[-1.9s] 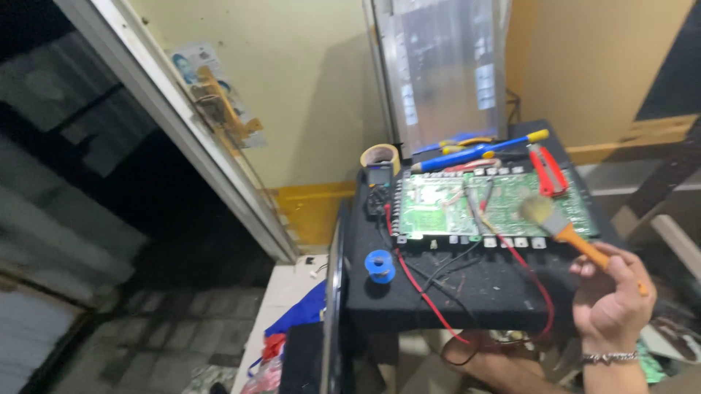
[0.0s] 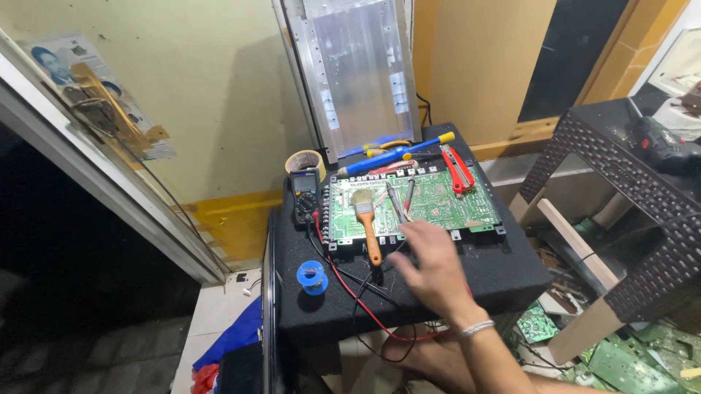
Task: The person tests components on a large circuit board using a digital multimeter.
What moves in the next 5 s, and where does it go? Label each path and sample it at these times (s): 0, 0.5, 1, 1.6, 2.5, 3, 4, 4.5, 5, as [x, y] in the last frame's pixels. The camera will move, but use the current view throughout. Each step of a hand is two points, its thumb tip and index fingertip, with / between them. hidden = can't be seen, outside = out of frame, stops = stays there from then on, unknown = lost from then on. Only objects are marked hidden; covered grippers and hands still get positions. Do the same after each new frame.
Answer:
gray multimeter probe with black lead: [394, 201] [394, 201] [390, 208] [408, 309] [321, 212] [306, 241] [421, 250] [428, 253] [410, 260]
multimeter probe with taped red lead: [410, 196] [410, 196] [422, 225] [438, 265] [388, 343] [409, 309] [473, 258] [472, 258] [466, 259]
right hand: [392, 258]/[400, 226] [390, 215]/[402, 205] [404, 204]/[409, 198] [441, 272]/[441, 265] [402, 346]/[387, 344] [418, 322]/[417, 293] [467, 249]/[466, 243] stops

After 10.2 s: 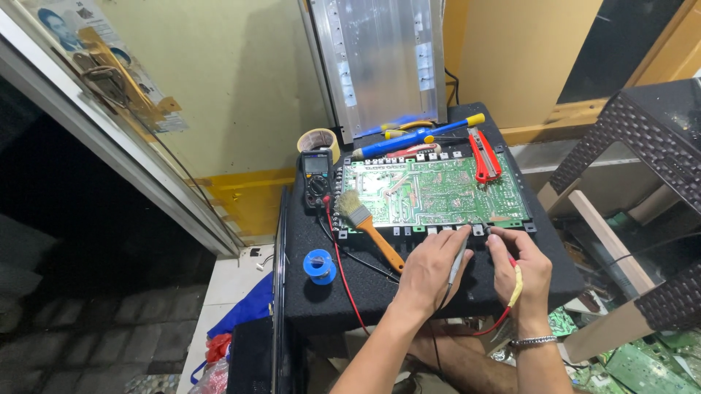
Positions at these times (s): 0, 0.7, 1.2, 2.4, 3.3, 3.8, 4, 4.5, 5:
gray multimeter probe with black lead: [458, 260] [455, 258] [456, 232] [455, 234] [457, 235] [453, 235] [434, 227] [441, 231] [444, 233]
multimeter probe with taped red lead: [505, 252] [499, 250] [512, 255] [515, 241] [508, 232] [506, 231] [520, 234] [501, 238] [498, 235]
left hand: [469, 254]/[469, 227] [465, 253]/[464, 227] [470, 230]/[468, 216] [470, 233]/[467, 220] [470, 236]/[467, 221] [468, 235]/[464, 222] [453, 223]/[449, 210] [456, 230]/[453, 216] [456, 231]/[455, 217]
right hand: [495, 236]/[495, 228] [490, 235]/[491, 228] [499, 240]/[497, 233] [503, 235]/[507, 223] [501, 232]/[500, 220] [503, 229]/[497, 218] [518, 232]/[508, 221] [494, 239]/[491, 224] [495, 238]/[491, 224]

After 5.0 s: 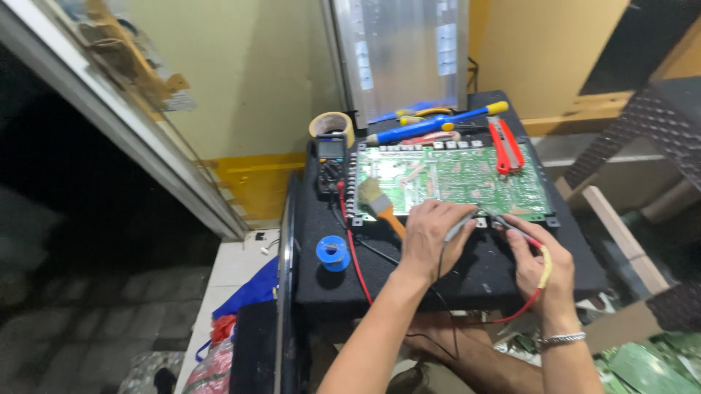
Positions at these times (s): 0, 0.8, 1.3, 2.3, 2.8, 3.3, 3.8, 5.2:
paintbrush with orange handle: [389, 217] [389, 217] [389, 217] [389, 217] [389, 217] [389, 217] [389, 217] [401, 178]
gray multimeter probe with black lead: [459, 225] [456, 229] [459, 230] [461, 229] [461, 230] [436, 231] [448, 238] [430, 220]
multimeter probe with taped red lead: [515, 230] [523, 228] [520, 226] [523, 210] [527, 212] hidden hidden [520, 212]
left hand: [472, 224]/[471, 209] [472, 227]/[472, 211] [474, 228]/[473, 213] [475, 230]/[476, 215] [473, 226]/[473, 211] [445, 218]/[444, 203] [439, 234]/[444, 205] [440, 207]/[425, 180]
right hand: [511, 232]/[507, 218] [517, 228]/[514, 212] [510, 227]/[508, 212] [521, 203]/[511, 204] [525, 202]/[515, 201] unknown

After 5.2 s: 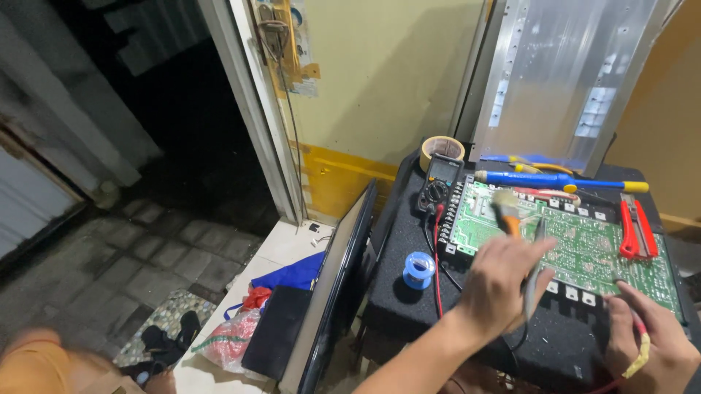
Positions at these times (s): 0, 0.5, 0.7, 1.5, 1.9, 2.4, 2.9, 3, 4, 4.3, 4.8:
paintbrush with orange handle: [513, 227] [495, 199] stops
gray multimeter probe with black lead: [533, 279] [494, 296] [486, 282] [482, 287] [488, 297] [487, 299] [485, 297] [485, 298] [472, 285] stops
multimeter probe with taped red lead: [629, 306] [631, 303] [615, 297] [580, 270] [502, 221] [500, 223] [501, 226] [502, 226] [493, 217] [495, 221] [496, 223]
left hand: [549, 269]/[543, 237] [507, 294]/[498, 258] [495, 283]/[485, 247] [490, 283]/[481, 251] [494, 287]/[484, 254] [494, 286]/[483, 253] [494, 286]/[485, 252] [494, 286]/[485, 252] [481, 279]/[467, 244] stops
right hand: [620, 306]/[629, 293] [622, 302]/[632, 285] [605, 299]/[618, 291] [559, 257]/[562, 250] [487, 220]/[485, 215] [487, 223]/[484, 218] [489, 224]/[486, 218] [489, 224]/[484, 218] [479, 222]/[482, 211] stops

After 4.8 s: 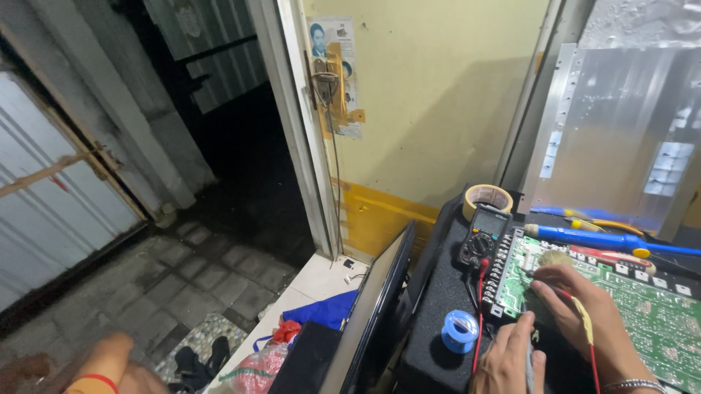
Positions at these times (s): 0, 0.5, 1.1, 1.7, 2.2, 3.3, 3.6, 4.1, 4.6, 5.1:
left hand: [536, 357]/[525, 312] [545, 366]/[536, 324] [545, 363]/[534, 323] stops
right hand: [536, 288]/[539, 274] [537, 288]/[538, 274] [535, 288]/[538, 275] [532, 290]/[529, 269] [537, 290]/[531, 278] [533, 290]/[527, 275] [530, 289]/[524, 273] [532, 286]/[526, 272] stops

